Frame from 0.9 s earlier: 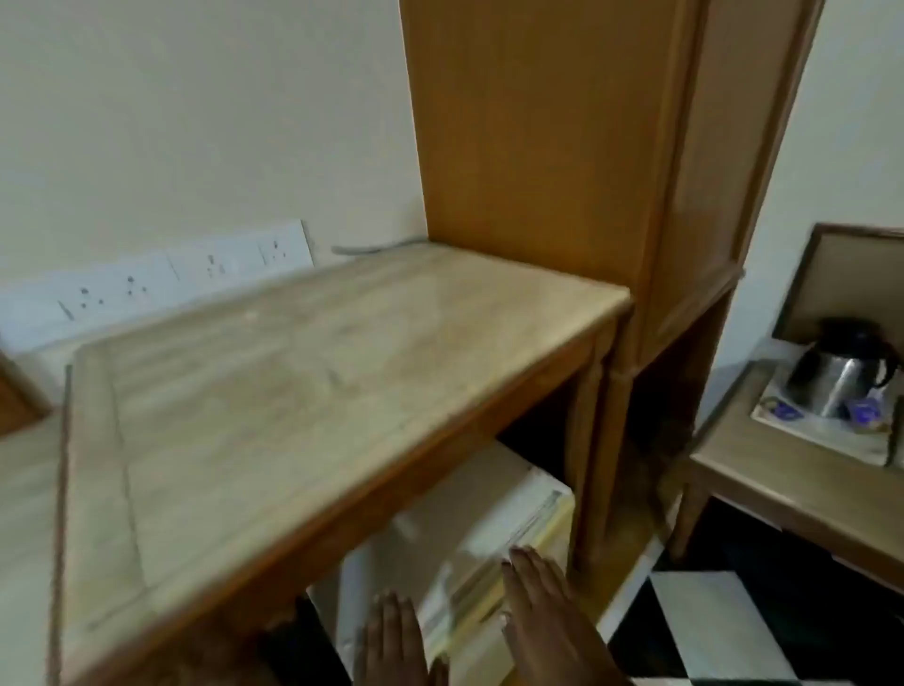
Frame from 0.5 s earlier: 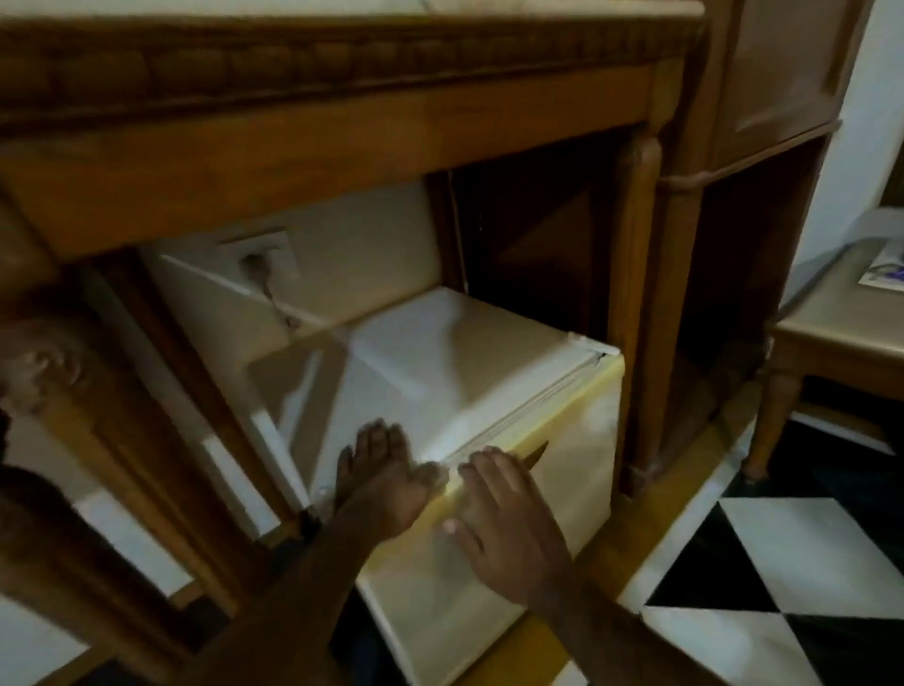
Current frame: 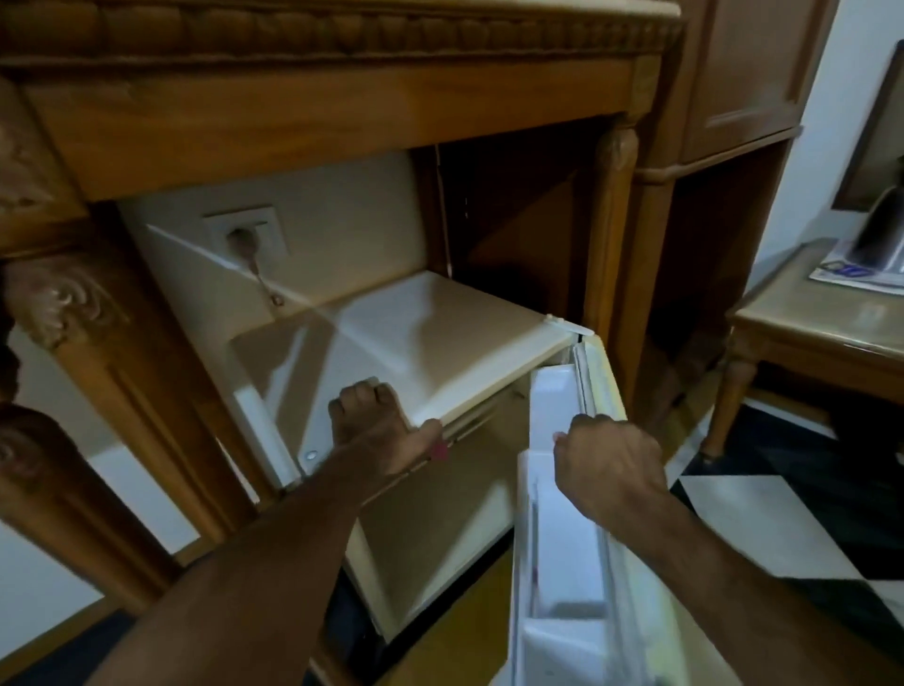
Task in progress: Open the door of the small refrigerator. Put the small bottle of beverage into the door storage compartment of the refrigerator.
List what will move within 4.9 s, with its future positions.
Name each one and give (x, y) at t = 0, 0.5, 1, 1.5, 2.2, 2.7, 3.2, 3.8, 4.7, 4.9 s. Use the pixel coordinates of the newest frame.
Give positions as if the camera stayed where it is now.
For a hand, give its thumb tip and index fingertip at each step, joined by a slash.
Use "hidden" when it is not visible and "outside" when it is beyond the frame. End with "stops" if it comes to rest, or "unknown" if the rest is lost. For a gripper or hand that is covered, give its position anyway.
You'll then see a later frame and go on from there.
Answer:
white mini refrigerator door: (586, 545) (730, 525) (714, 492) stops
small clear bottle with pink cap: hidden (625, 536) (625, 529) (592, 472) stops
small clear bottle with pink cap: hidden (434, 440) (434, 440) (434, 440) (451, 441) (636, 532) (620, 501) (611, 495) stops
small clear bottle with pink cap: hidden (409, 452) (409, 452) (409, 452) (409, 452) (409, 452) (409, 452) (399, 467) (658, 553) (659, 536)
left hand: (440, 422)/(380, 396) (430, 405)/(376, 395) (434, 401)/(378, 401) (429, 403)/(376, 389) (434, 404)/(378, 391) (444, 406)/(375, 396) (437, 405)/(372, 388) (430, 402)/(377, 392) (437, 399)/(380, 407) (437, 398)/(377, 401)
right hand: (554, 432)/(572, 443) (689, 454)/(725, 451) (637, 543)/(665, 562) (575, 449)/(603, 444) (451, 449)/(457, 474) (669, 561)/(677, 596) (624, 460)/(627, 453) (387, 478)/(402, 451) (646, 569)/(666, 558) (652, 530)/(664, 523)

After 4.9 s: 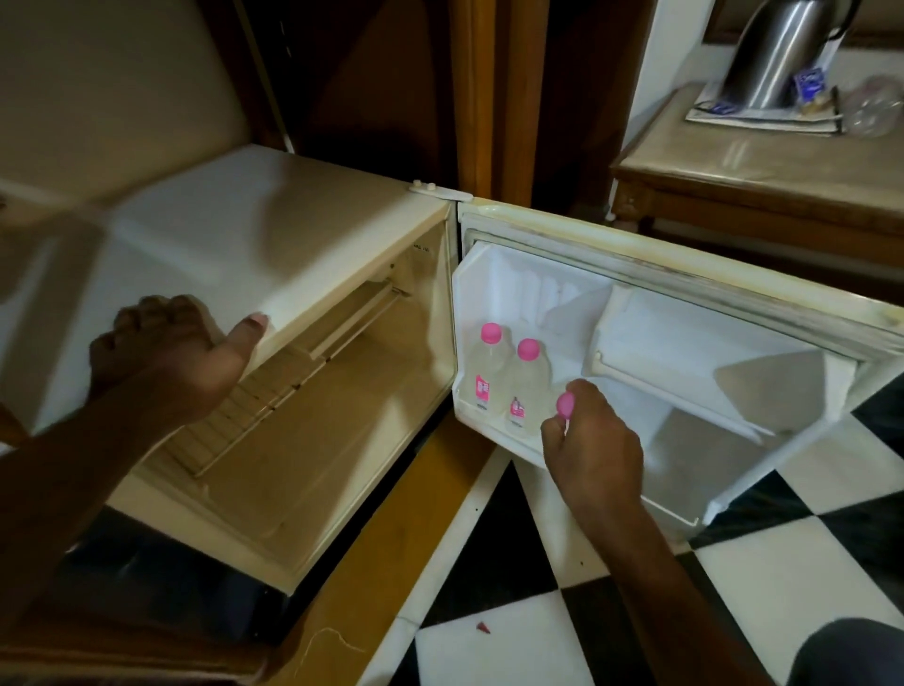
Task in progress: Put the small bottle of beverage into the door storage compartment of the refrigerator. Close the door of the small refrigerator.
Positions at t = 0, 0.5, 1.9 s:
white mini refrigerator door: (643, 368) (643, 368) (603, 404)
small clear bottle with pink cap: (564, 420) (567, 397) (523, 436)
right hand: (556, 414)/(568, 403) (576, 376)/(587, 370) (581, 258)/(594, 276)

